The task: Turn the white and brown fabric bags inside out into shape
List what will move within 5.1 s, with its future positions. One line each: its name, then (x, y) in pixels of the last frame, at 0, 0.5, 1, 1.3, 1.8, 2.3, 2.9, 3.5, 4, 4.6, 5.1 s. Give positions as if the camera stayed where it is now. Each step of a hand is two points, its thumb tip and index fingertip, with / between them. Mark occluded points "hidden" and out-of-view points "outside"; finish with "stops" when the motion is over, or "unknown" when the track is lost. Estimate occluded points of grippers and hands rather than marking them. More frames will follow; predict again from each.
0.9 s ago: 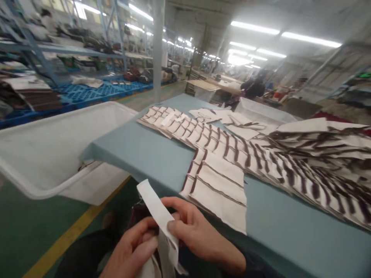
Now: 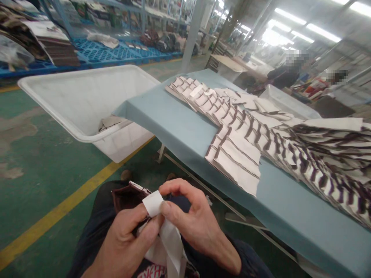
white and brown fabric bag: (153, 232) (158, 232) (152, 231) (149, 230) (148, 231) (145, 227) (147, 226) (146, 220) (146, 217) (142, 214) (145, 222)
left hand: (161, 212)/(172, 222) (161, 218)/(157, 213) (145, 223)/(141, 238) (143, 216)/(143, 231) (147, 219)/(156, 228) (145, 218)/(151, 221) (146, 217)/(149, 219) (144, 216)/(144, 224) (144, 219)/(148, 227) (142, 220)/(150, 231) (143, 217)/(145, 236)
right hand: (155, 207)/(157, 200) (167, 219)/(159, 223) (169, 217)/(164, 224) (158, 220)/(164, 232) (149, 217)/(153, 222) (146, 216)/(153, 220) (148, 212)/(153, 217) (147, 213)/(150, 220) (143, 216)/(153, 220) (138, 218)/(152, 213) (150, 215)/(150, 214)

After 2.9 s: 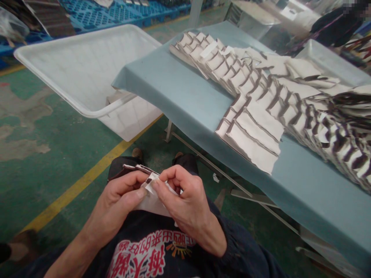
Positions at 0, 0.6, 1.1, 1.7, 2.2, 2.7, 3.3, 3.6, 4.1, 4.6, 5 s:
white and brown fabric bag: (150, 195) (149, 190) (148, 187) (143, 184) (146, 191) (150, 198) (145, 194) (145, 194) (146, 194) (147, 197) (148, 198)
left hand: (149, 187)/(153, 189) (146, 186)/(148, 193) (147, 189)/(151, 196) (143, 189)/(151, 200) (144, 186)/(147, 204) (148, 181)/(149, 193) (141, 182)/(148, 194) (138, 180)/(143, 187) (134, 183)/(151, 186) (133, 181)/(145, 177) (137, 173)/(132, 201)
right hand: (150, 182)/(156, 188) (148, 183)/(152, 190) (144, 186)/(155, 190) (136, 187)/(155, 184) (149, 185)/(153, 184) (151, 173)/(162, 177) (139, 194)/(159, 184) (136, 188)/(158, 188) (123, 199)/(155, 192) (127, 189)/(158, 190) (148, 186)/(149, 194)

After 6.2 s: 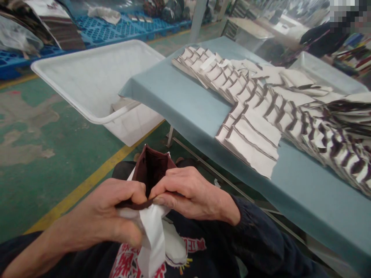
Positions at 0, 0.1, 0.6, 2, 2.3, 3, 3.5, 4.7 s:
white and brown fabric bag: (154, 207) (154, 207) (157, 212) (162, 191) (160, 184) (170, 206) (169, 205) (149, 209)
left hand: (137, 233)/(128, 217) (127, 234)/(126, 218) (147, 212)/(138, 237) unknown
right hand: (146, 204)/(150, 205) (148, 205)/(150, 206) (154, 224)/(152, 227) (181, 162)/(200, 158) (179, 159)/(194, 159) (168, 196)/(185, 183) (169, 181)/(183, 179) (160, 171)/(158, 179)

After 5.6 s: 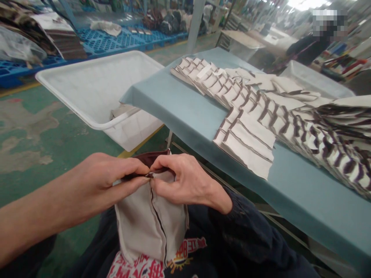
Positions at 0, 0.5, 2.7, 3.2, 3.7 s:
left hand: (141, 173)/(150, 185) (136, 170)/(141, 181) (140, 178)/(155, 180) unknown
right hand: (150, 184)/(150, 181) (149, 178)/(158, 179) (152, 181)/(160, 182) (162, 182)/(154, 189) (162, 180)/(157, 194)

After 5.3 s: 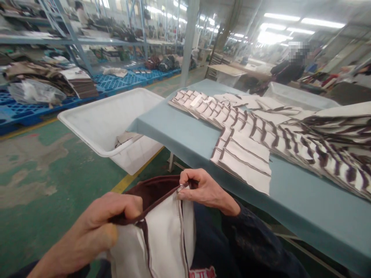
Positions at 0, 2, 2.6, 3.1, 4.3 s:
white and brown fabric bag: (155, 233) (177, 225) (177, 227) (173, 226) (173, 228)
right hand: (168, 204)/(184, 190) (156, 209)/(176, 201) (167, 201)/(178, 199) (161, 203)/(170, 200) (162, 200)/(167, 200)

